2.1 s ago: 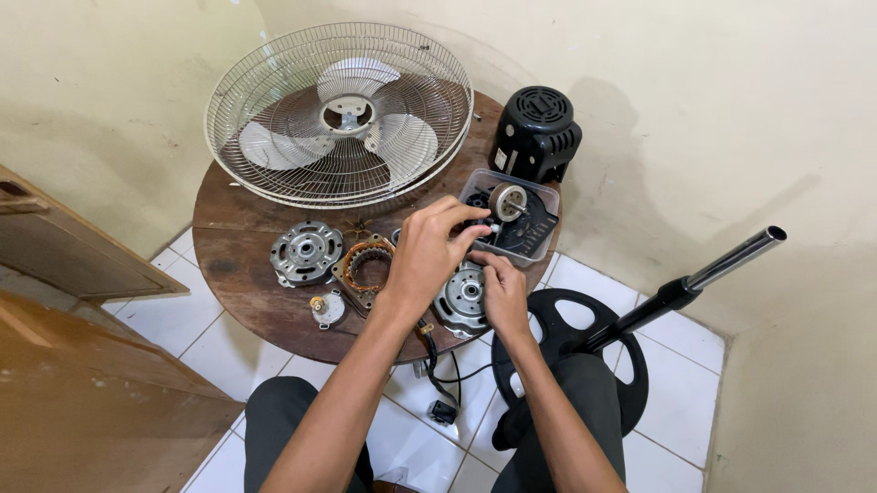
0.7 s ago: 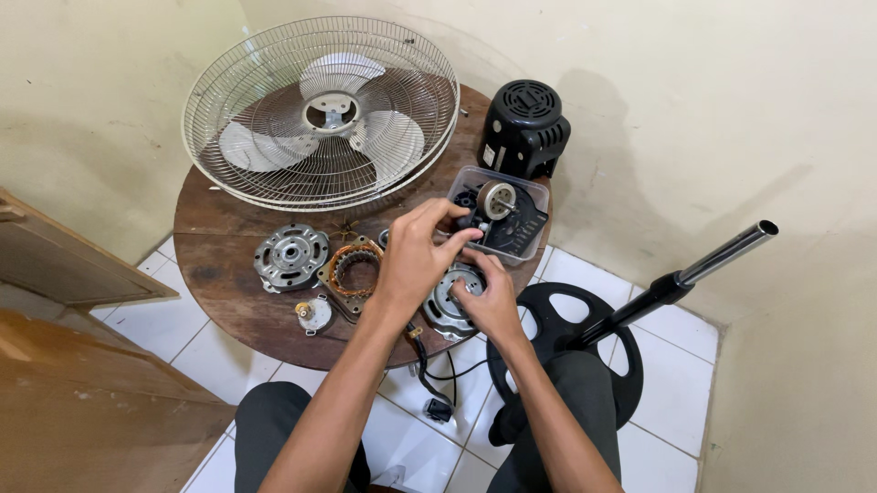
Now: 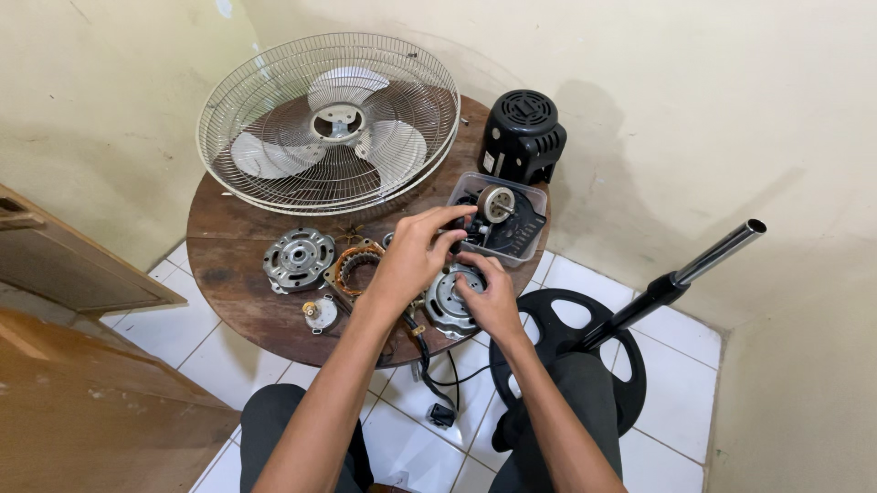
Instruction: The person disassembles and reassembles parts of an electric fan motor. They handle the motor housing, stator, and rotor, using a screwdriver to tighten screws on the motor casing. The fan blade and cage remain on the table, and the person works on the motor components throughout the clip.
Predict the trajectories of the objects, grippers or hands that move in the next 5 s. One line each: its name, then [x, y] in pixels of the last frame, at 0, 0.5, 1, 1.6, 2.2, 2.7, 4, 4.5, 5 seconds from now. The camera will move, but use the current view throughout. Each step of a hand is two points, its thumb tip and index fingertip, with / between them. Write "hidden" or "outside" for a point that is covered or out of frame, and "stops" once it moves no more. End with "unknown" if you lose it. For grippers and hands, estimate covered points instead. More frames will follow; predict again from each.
black-handled screwdriver: [451, 236] [461, 233] [457, 231] [453, 232] [461, 227] [456, 225] [450, 244] [442, 241] [472, 244]
left hand: [459, 232]/[473, 205] [478, 243]/[467, 220] [466, 238]/[454, 221] [460, 237]/[467, 220] [461, 207]/[468, 239] [459, 196]/[452, 230] [467, 244]/[480, 225] [460, 236]/[449, 220] [487, 242]/[494, 214]
right hand: [457, 277]/[460, 255] [456, 277]/[460, 258] [457, 276]/[460, 256] [457, 277]/[460, 256] [473, 269]/[466, 251] [478, 271]/[467, 251] stops

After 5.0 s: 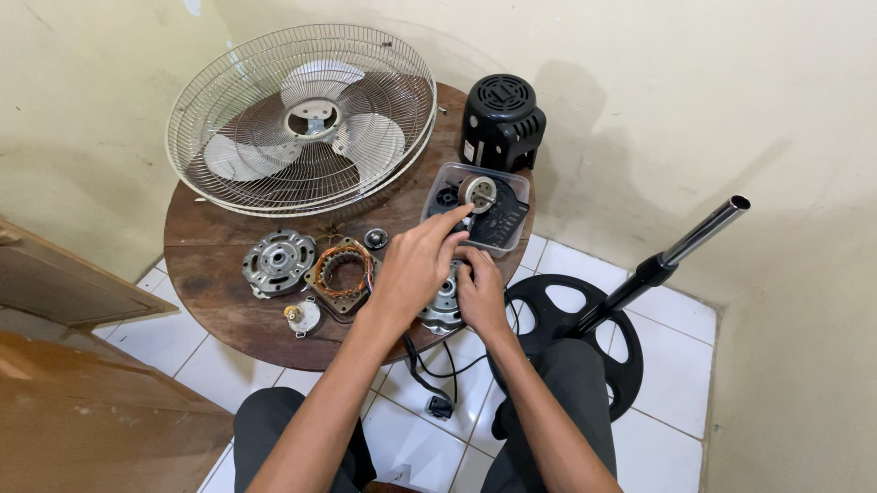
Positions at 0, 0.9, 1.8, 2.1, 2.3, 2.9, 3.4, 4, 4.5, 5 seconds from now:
black-handled screwdriver: [447, 236] [436, 229] [425, 222] [422, 224] [426, 221] [435, 214] [432, 229] hidden hidden hidden
left hand: [461, 234]/[467, 204] [442, 228]/[446, 204] [426, 216]/[428, 192] [433, 221]/[415, 211] [437, 228]/[430, 200] [453, 209]/[431, 193] [440, 228]/[444, 198] [420, 236]/[423, 229] [437, 255]/[433, 248] [442, 253]/[430, 233]

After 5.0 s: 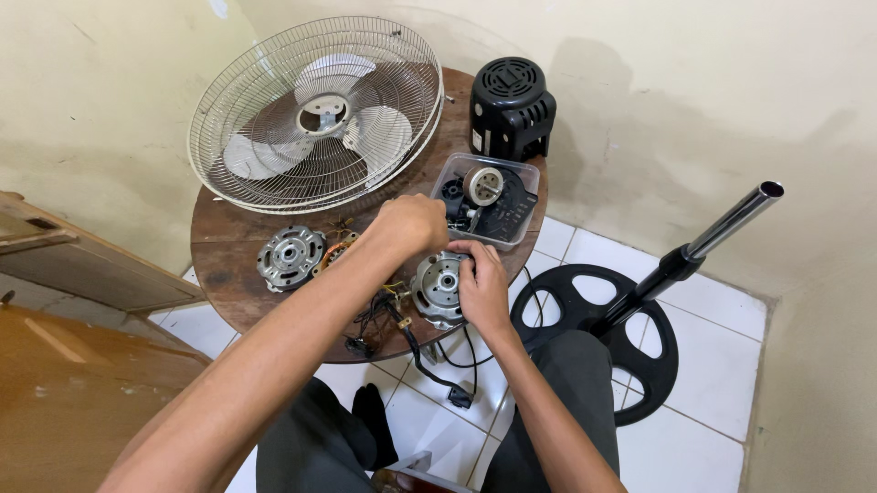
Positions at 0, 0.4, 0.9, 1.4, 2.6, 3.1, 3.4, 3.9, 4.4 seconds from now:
black-handled screwdriver: hidden hidden hidden hidden [429, 215] [428, 205] [422, 205] [415, 207] [412, 210]
left hand: [440, 248]/[429, 228] [436, 251]/[422, 237] [440, 256]/[431, 231] [445, 244]/[425, 217] [438, 210]/[446, 185] [442, 205]/[423, 188] [426, 203]/[431, 185] [436, 209]/[414, 200] [439, 213]/[410, 206]
right hand: [467, 261]/[454, 250] [438, 266]/[448, 252] [442, 258]/[446, 248] [440, 258]/[444, 249] [439, 255]/[442, 245] [436, 256]/[442, 251] [435, 256]/[440, 249] [446, 260]/[441, 242] [446, 260]/[441, 245]

